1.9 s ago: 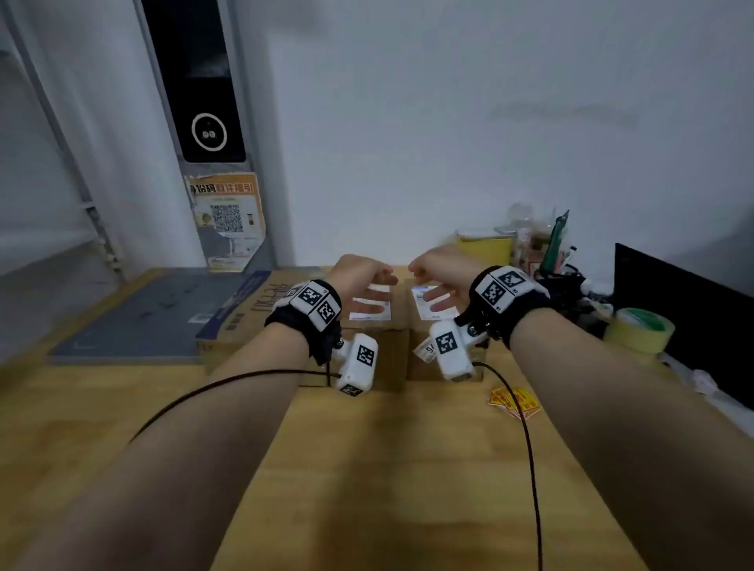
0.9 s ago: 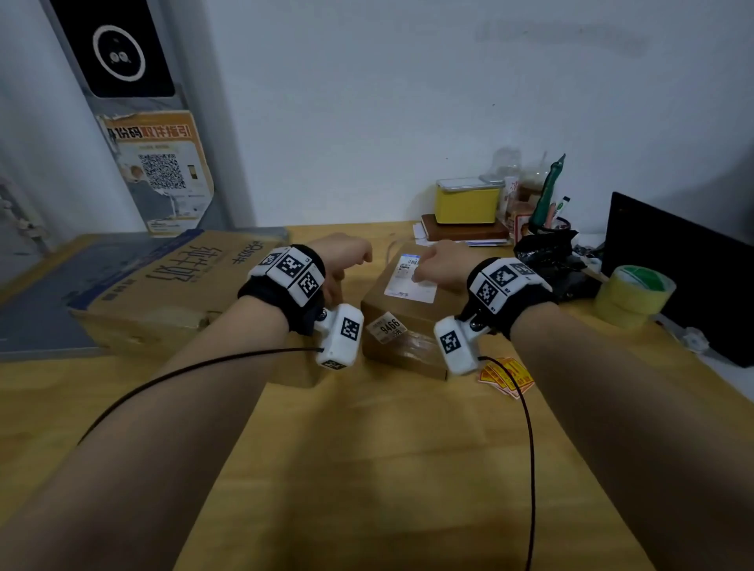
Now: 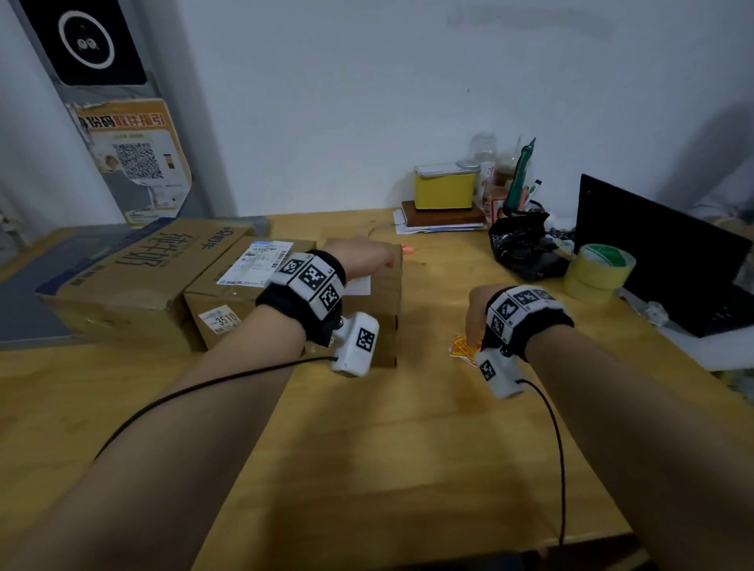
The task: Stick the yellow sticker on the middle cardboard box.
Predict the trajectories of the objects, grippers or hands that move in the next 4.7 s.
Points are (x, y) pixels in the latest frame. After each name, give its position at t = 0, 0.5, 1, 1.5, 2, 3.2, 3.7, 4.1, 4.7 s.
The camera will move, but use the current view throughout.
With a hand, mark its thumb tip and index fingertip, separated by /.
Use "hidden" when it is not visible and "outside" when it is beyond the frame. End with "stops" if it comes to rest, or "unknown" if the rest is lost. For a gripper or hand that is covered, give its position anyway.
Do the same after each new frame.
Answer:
yellow sticker with red print: hidden (457, 346) (367, 228) (341, 227) (355, 231) (349, 225) (340, 226) (341, 229) (350, 232)
left hand: (392, 259)/(374, 258) (384, 262)/(387, 267) (362, 232)/(362, 243) (341, 228)/(344, 236) (350, 243)/(358, 238) (349, 232)/(355, 238) (348, 235)/(356, 241) (348, 238)/(357, 246) (344, 237)/(351, 246)
right hand: (471, 333)/(480, 323) (460, 318)/(466, 317) (362, 222)/(373, 219) (347, 238)/(347, 235) (361, 233)/(359, 232) (358, 229)/(357, 230) (356, 231)/(355, 235) (356, 234)/(355, 237) (352, 239)/(351, 241)

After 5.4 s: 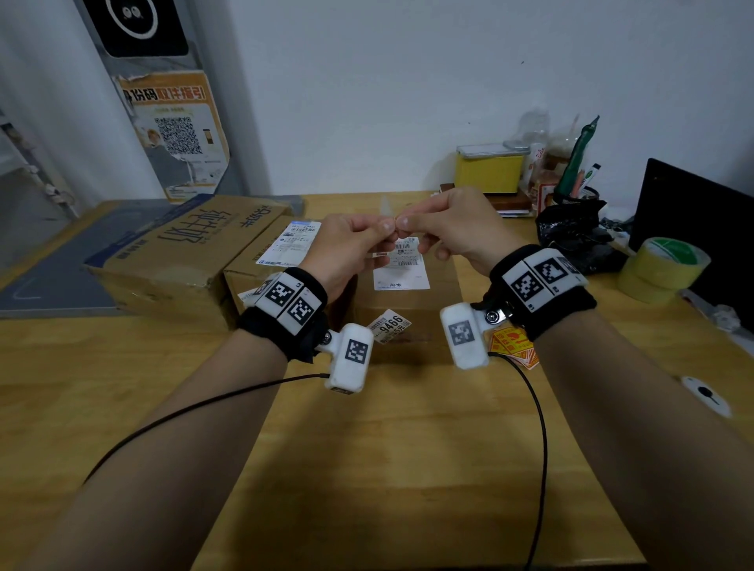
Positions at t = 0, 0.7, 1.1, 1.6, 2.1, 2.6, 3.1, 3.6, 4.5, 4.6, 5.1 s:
yellow sticker with red print: (388, 213) (386, 215) (397, 212) (412, 191) (450, 154) (438, 192) (414, 217) (424, 209) (429, 259) (427, 258) (423, 267)
white sticker backing paper: hidden hidden (385, 219) (381, 206) (435, 231) (482, 339) hidden hidden hidden hidden hidden
left hand: (389, 225)/(398, 231) (384, 225)/(394, 232) (377, 226)/(382, 235) (361, 223)/(364, 232) (431, 233)/(432, 242) (415, 223)/(425, 224) (396, 208)/(395, 213) (405, 208)/(406, 208) (391, 249)/(376, 251) (395, 245)/(386, 250) (405, 255)/(394, 265)
right hand: (401, 221)/(400, 223) (402, 219)/(401, 225) (416, 208)/(415, 213) (436, 186)/(431, 191) (469, 170)/(469, 165) (453, 198)/(454, 197) (431, 210)/(429, 192) (435, 208)/(436, 217) (436, 256)/(444, 263) (433, 255)/(442, 263) (427, 265)/(440, 274)

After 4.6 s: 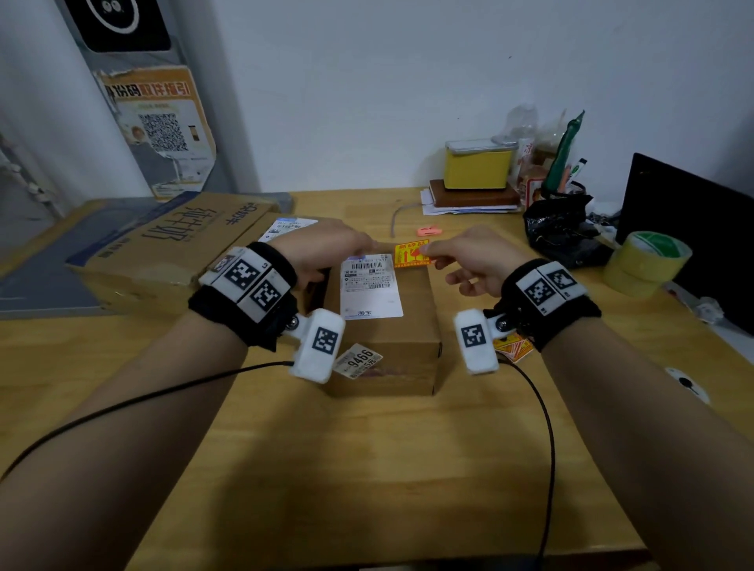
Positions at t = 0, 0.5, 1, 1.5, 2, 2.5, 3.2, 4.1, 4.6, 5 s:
left hand: (379, 241)/(371, 246) (389, 251)/(380, 261) (392, 258)/(374, 262) (393, 262)/(383, 266) (396, 265)/(384, 270) (398, 262)/(387, 272) (393, 265)/(386, 272) (369, 209)/(388, 258) (356, 204)/(377, 249) (368, 222)/(365, 245)
right hand: (417, 251)/(427, 259) (413, 261)/(425, 269) (411, 248)/(414, 254) (417, 263)/(430, 269) (430, 239)/(433, 253) (402, 255)/(417, 234) (397, 255)/(412, 249) (395, 266)/(412, 252) (416, 245)/(410, 255) (427, 257)/(434, 256)

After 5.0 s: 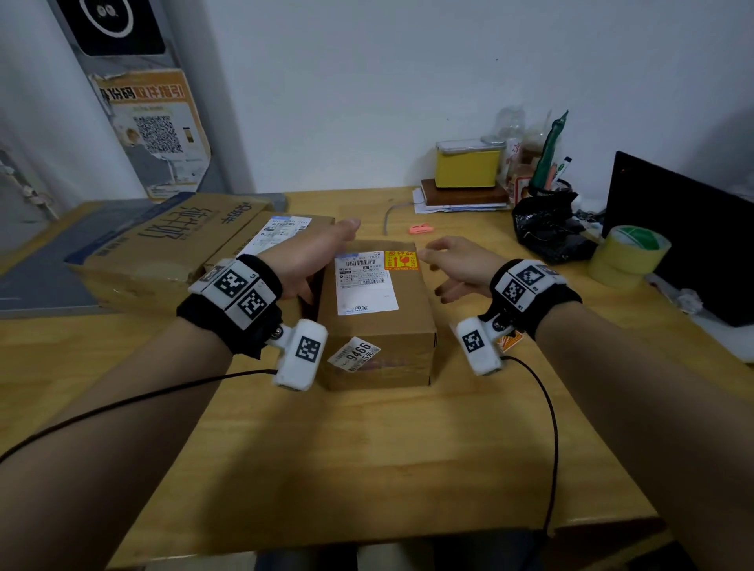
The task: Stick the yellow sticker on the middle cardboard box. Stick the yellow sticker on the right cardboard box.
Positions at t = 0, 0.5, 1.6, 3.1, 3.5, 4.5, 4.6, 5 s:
small cardboard box labelled 9466: (378, 313) (409, 264) (422, 243) (431, 246) stops
small cardboard box labelled 3510: (259, 250) (259, 250) (259, 250) (375, 298) (379, 296) (365, 292) stops
yellow sticker with red print: (401, 260) (433, 216) (452, 201) (465, 199) (465, 199) hidden hidden hidden
yellow sticker with red print: hidden hidden hidden (481, 328) (479, 335) (403, 210) (392, 205) (381, 207)
left hand: (360, 218)/(358, 241) (385, 210)/(378, 226) (342, 186)/(356, 185) (407, 241)/(398, 248) (422, 244)/(413, 249) (383, 206)/(384, 219) (376, 213)/(378, 224) (363, 219)/(368, 225)
right hand: (417, 252)/(425, 251) (431, 222)/(442, 244) (412, 230)/(416, 249) (458, 317)/(479, 304) (478, 328)/(470, 314) (407, 197)/(406, 196) (396, 193)/(396, 192) (385, 197)/(385, 196)

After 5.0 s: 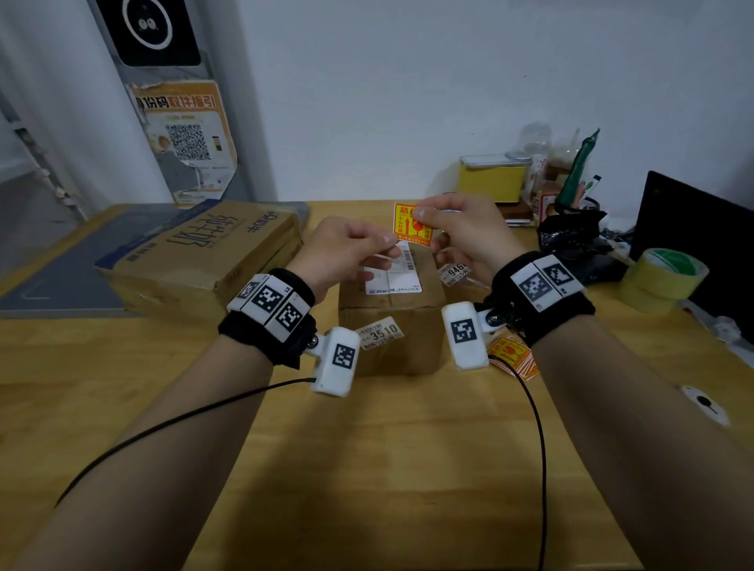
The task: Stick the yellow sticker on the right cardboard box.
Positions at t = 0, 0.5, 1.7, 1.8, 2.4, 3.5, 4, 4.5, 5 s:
yellow sticker with red print: (412, 224) (417, 223) (388, 217) (388, 217) (397, 228) (400, 227) (406, 216) (418, 211) (466, 203)
white sticker backing paper: hidden hidden hidden hidden hidden hidden (393, 221) (397, 218) (404, 241)
left hand: (394, 236)/(398, 241) (392, 232)/(402, 238) (390, 222)/(398, 229) (390, 222)/(398, 228) (393, 220)/(399, 227) (393, 224)/(397, 232) (387, 228)/(394, 232) (381, 233)/(386, 239) (402, 231)/(403, 239)
right hand: (415, 213)/(416, 212) (419, 212)/(421, 212) (402, 223)/(399, 226) (401, 223)/(398, 227) (401, 230)/(399, 226) (406, 219)/(407, 232) (422, 206)/(420, 216) (438, 199)/(437, 211) (487, 193)/(484, 203)

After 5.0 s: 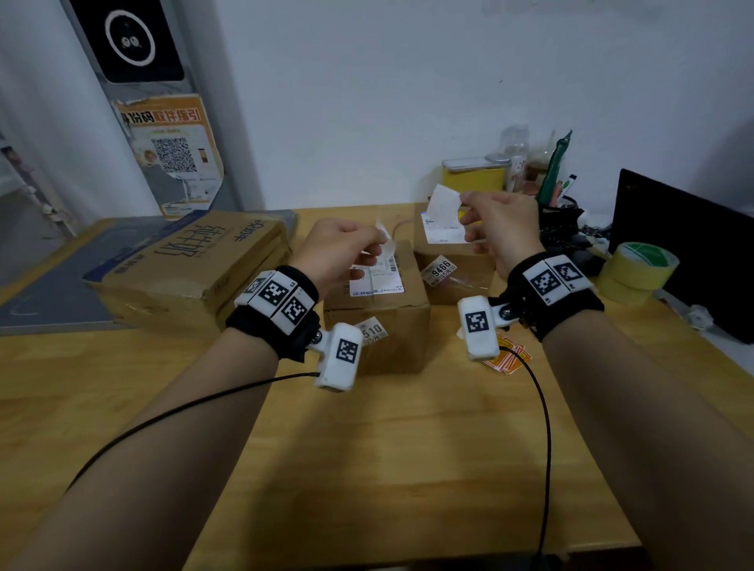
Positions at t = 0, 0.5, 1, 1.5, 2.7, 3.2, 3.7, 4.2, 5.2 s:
yellow sticker with red print: (443, 205) (472, 199) (395, 222) (392, 251) (403, 267) (406, 277) (404, 286) stops
white sticker backing paper: (385, 244) (453, 304) (447, 337) stops
left hand: (382, 234)/(384, 242) (438, 264)/(447, 265) (381, 212)/(388, 233) (381, 251)/(382, 255) (380, 260)/(381, 267) (370, 257)/(362, 252) (385, 277)/(365, 260) (389, 274)/(361, 263) (387, 281)/(358, 268)
right hand: (462, 195)/(461, 205) (499, 188)/(492, 199) (416, 229)/(415, 228) (405, 243)/(417, 254) (407, 251)/(433, 266) (413, 263)/(425, 268) (410, 270)/(421, 279) (412, 277)/(426, 278) (382, 282)/(404, 285)

